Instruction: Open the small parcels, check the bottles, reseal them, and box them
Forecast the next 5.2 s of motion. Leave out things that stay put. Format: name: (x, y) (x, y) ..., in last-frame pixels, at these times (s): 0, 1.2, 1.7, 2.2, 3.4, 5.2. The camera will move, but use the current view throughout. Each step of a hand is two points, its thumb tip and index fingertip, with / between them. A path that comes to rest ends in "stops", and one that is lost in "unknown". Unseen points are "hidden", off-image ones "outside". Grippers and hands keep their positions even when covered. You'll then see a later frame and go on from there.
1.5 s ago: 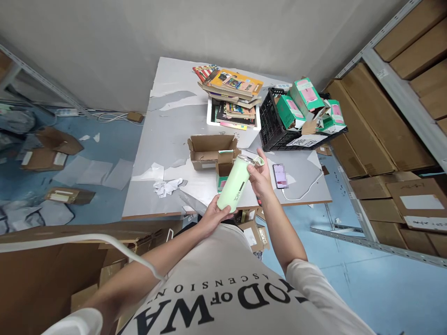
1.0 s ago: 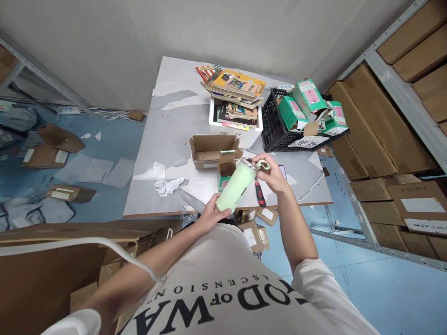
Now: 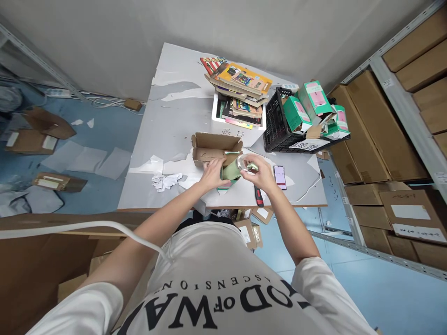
left hand: (230, 182)/(227, 160) (227, 186)/(229, 178) (228, 187)/(228, 177) (229, 188)/(224, 169) (222, 183)/(220, 179) (205, 188)/(201, 190)
right hand: (242, 172)/(242, 161) (235, 184)/(233, 178) (232, 183)/(230, 178) (233, 180)/(229, 177) (232, 182)/(225, 175) unknown

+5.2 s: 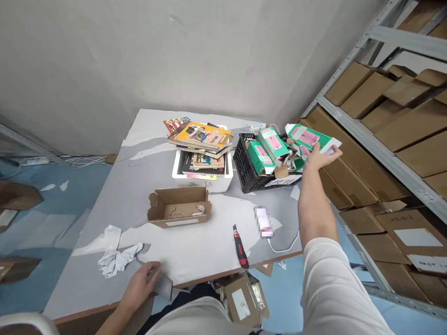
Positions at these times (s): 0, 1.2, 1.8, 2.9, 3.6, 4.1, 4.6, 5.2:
opened brown cardboard parcel: (180, 207) (180, 207) (180, 212) (187, 243) (185, 240) (183, 253) (190, 229) (184, 248)
left hand: (163, 268)/(161, 268) (162, 234)/(151, 219) (160, 239)/(157, 227) (148, 277)/(155, 258) (157, 275)/(155, 252) (161, 268)/(157, 252) (170, 234)/(167, 229) (163, 261)/(159, 253)

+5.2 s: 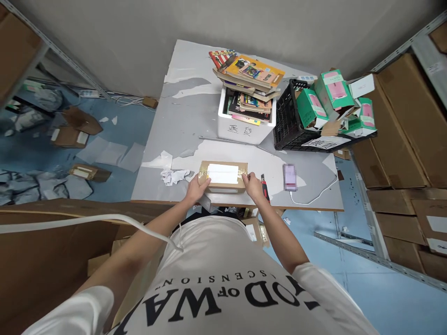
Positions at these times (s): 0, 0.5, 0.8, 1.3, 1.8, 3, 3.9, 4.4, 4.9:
opened brown cardboard parcel: (223, 177) (225, 184) (227, 184) (226, 182) (227, 183) (229, 187) stops
red and black utility knife: (265, 188) (265, 188) (263, 187) (222, 185) (224, 185) (264, 195) (266, 183) stops
left hand: (208, 181)/(203, 176) (219, 196)/(224, 192) (218, 197)/(223, 192) (216, 199)/(223, 192) (215, 198)/(223, 193) (215, 199)/(224, 194) (214, 200)/(221, 190) (185, 178)/(163, 159) (175, 177)/(175, 175)
right hand: (243, 177)/(245, 181) (253, 186)/(252, 189) (264, 196)/(269, 187) (229, 191)/(216, 182) (234, 190)/(218, 183) (272, 202)/(257, 192) (266, 193)/(265, 183) (261, 196)/(271, 185) (254, 205)/(264, 194)

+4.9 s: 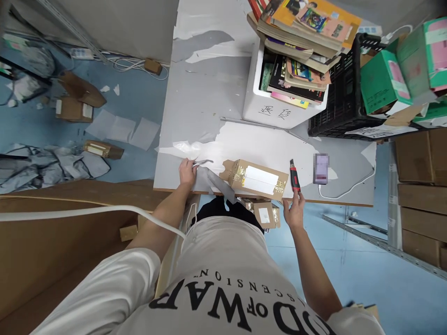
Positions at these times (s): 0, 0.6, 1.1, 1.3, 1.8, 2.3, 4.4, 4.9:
opened brown cardboard parcel: (259, 181) (259, 181) (259, 181) (259, 181) (259, 181) (258, 180) (281, 236) hidden
crumpled white paper: (196, 165) (161, 137) hidden hidden hidden hidden hidden hidden
torn white paper scrap: (182, 149) (182, 149) (182, 149) (186, 149) (173, 144) (217, 172) hidden hidden
left hand: (197, 165)/(196, 162) (164, 135)/(161, 136) (182, 150)/(180, 137) (184, 152)/(185, 143) (175, 144)/(172, 141) (217, 162)/(215, 163) unknown
right hand: (285, 201)/(296, 189) (280, 205)/(288, 196) (275, 210)/(280, 202) (275, 210)/(279, 202) (275, 209)/(280, 201) (266, 198)/(273, 187) (298, 242)/(298, 240) (294, 202)/(295, 195)

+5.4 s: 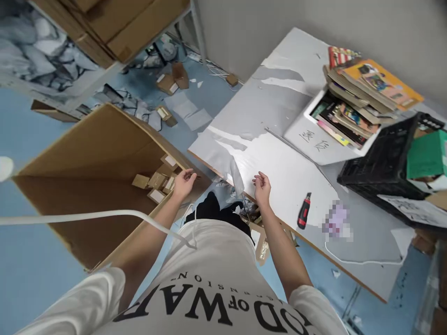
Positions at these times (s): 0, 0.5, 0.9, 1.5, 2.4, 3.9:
left hand: (196, 173)/(194, 170) (139, 194)/(141, 193) (142, 207)/(143, 207) (152, 199)/(151, 199) (170, 193)/(166, 188) (166, 187)/(169, 191)
right hand: (258, 178)/(258, 173) (180, 168)/(181, 166) (157, 182)/(156, 181) (177, 181)/(177, 182) (176, 180)/(175, 178) (170, 196)/(166, 196)

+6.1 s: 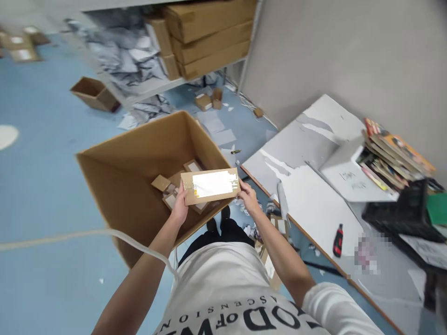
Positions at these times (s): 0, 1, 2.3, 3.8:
sealed brown parcel with white label: (211, 185) (318, 209) (314, 204) (310, 207)
right hand: (239, 194)/(236, 179) (336, 227)/(335, 223) (321, 225)/(323, 218) (316, 233)/(320, 225)

